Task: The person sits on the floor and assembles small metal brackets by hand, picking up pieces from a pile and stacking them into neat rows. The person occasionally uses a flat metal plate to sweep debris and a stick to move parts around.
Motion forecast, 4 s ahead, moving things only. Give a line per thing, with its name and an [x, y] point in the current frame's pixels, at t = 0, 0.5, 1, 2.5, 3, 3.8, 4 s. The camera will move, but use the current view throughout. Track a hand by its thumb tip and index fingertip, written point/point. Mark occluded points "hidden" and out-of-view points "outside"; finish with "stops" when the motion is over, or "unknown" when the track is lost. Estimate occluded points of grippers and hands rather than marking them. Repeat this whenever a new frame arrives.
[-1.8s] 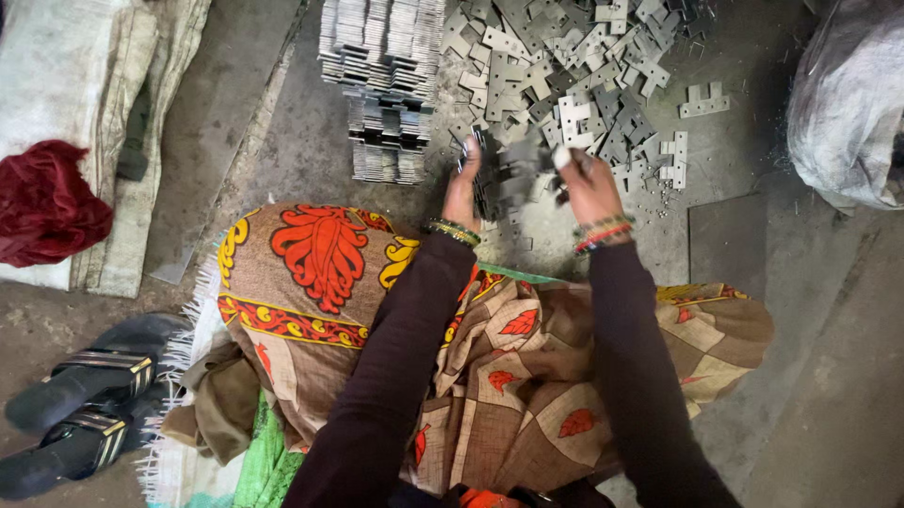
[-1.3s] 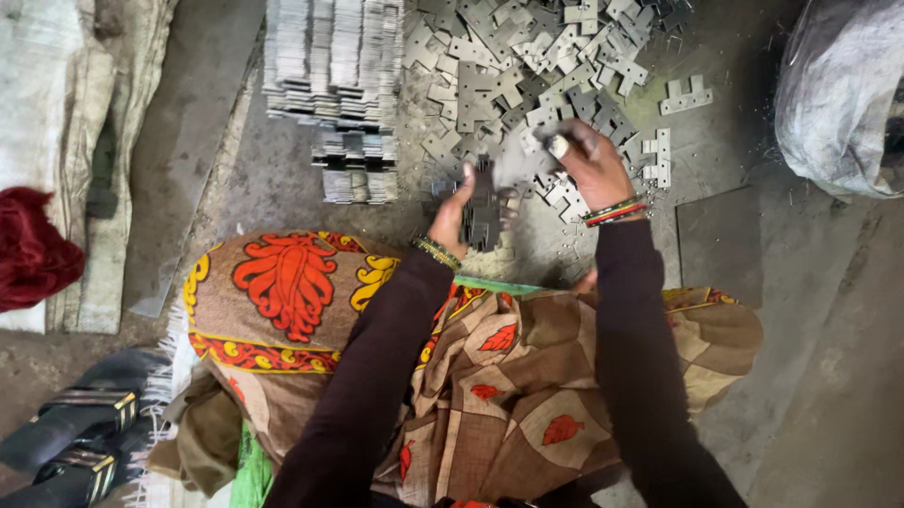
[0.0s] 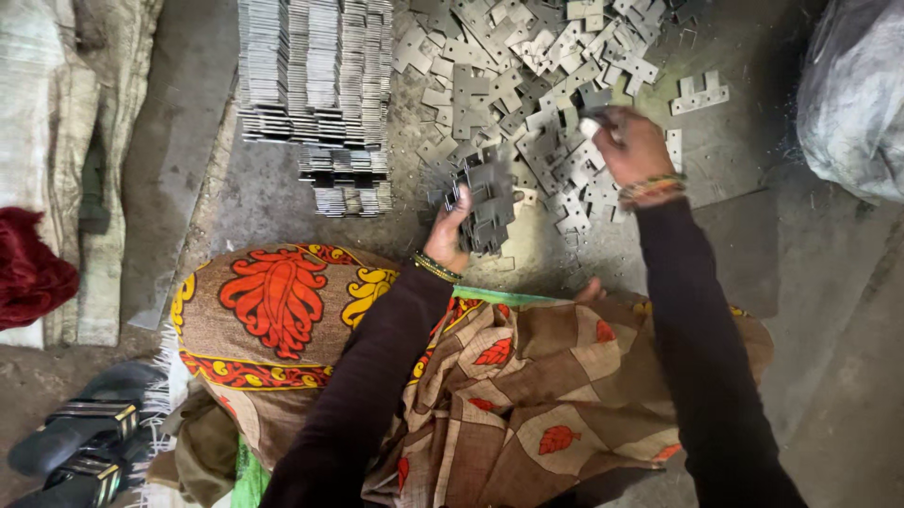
small dark magnet: [603, 123] [587, 111] [618, 128] [584, 161] [606, 157] [597, 172] [583, 151]
right hand: [597, 137]/[604, 121] [589, 122]/[583, 102] [611, 130]/[607, 119] [571, 177]/[587, 156] [591, 178]/[611, 151] [578, 168]/[586, 162] [577, 154]/[579, 137]

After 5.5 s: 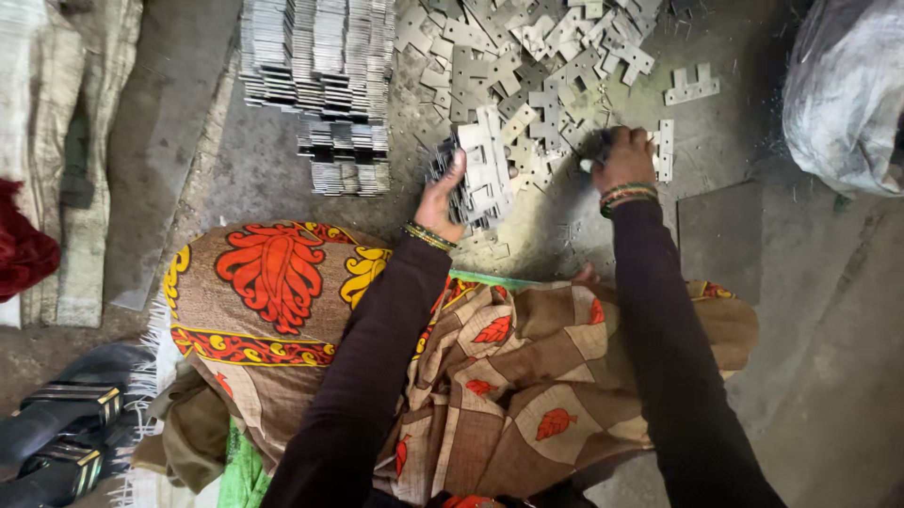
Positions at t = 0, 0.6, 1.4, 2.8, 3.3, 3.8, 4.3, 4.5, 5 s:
stack of metal hinge plates: [477, 172] [466, 163] [430, 157] [398, 211] [410, 194] [421, 192] [403, 199] stops
small dark magnet: [596, 147] [554, 113] [530, 133] [546, 85] [529, 140] [472, 175] hidden hidden hidden
left hand: [451, 154]/[487, 144] [439, 154]/[458, 139] [408, 163]/[418, 130] [351, 206]/[394, 172] [366, 189]/[404, 161] [369, 190]/[403, 163] [348, 202]/[381, 168] stops
right hand: [596, 163]/[615, 128] [549, 127]/[583, 94] [531, 157]/[528, 119] [547, 118]/[545, 65] [531, 153]/[518, 125] [472, 229]/[461, 169] [466, 227]/[466, 183] [462, 231]/[463, 189] [466, 244]/[460, 192]

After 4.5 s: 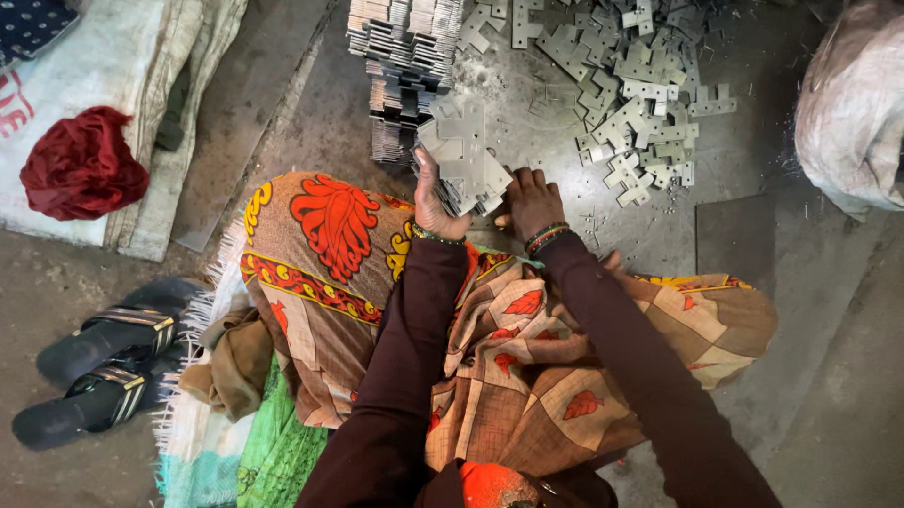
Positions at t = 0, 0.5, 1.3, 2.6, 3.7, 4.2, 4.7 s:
stack of metal hinge plates: [463, 162] [465, 162] [473, 167] [509, 175] [524, 180] [536, 180] [540, 169]
left hand: [418, 155]/[447, 132] [419, 155]/[449, 131] [417, 158]/[456, 129] [524, 204]/[469, 141] [497, 212]/[502, 153] [505, 217]/[515, 136] [512, 206]/[536, 141]
right hand: [507, 212]/[512, 172] [510, 222]/[509, 174] [490, 173]/[497, 165] [526, 209]/[536, 151] [520, 213]/[562, 159] [514, 209]/[560, 157] [546, 188]/[556, 139]

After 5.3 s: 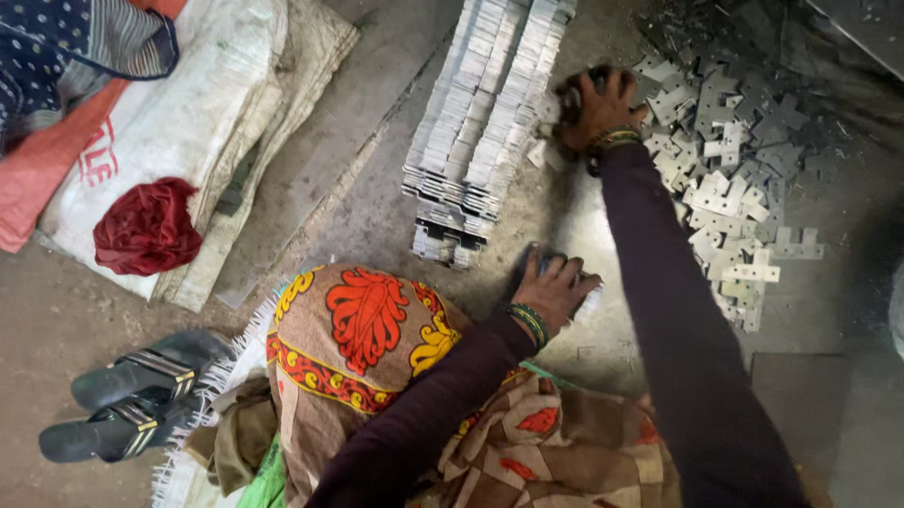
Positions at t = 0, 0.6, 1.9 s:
stack of metal hinge plates: [582, 296] [575, 244] [581, 167]
left hand: [562, 322]/[595, 278] [572, 265]/[588, 215] [557, 269]/[580, 270]
right hand: [553, 136]/[582, 75] [645, 266]/[658, 225] [691, 226]/[685, 208]

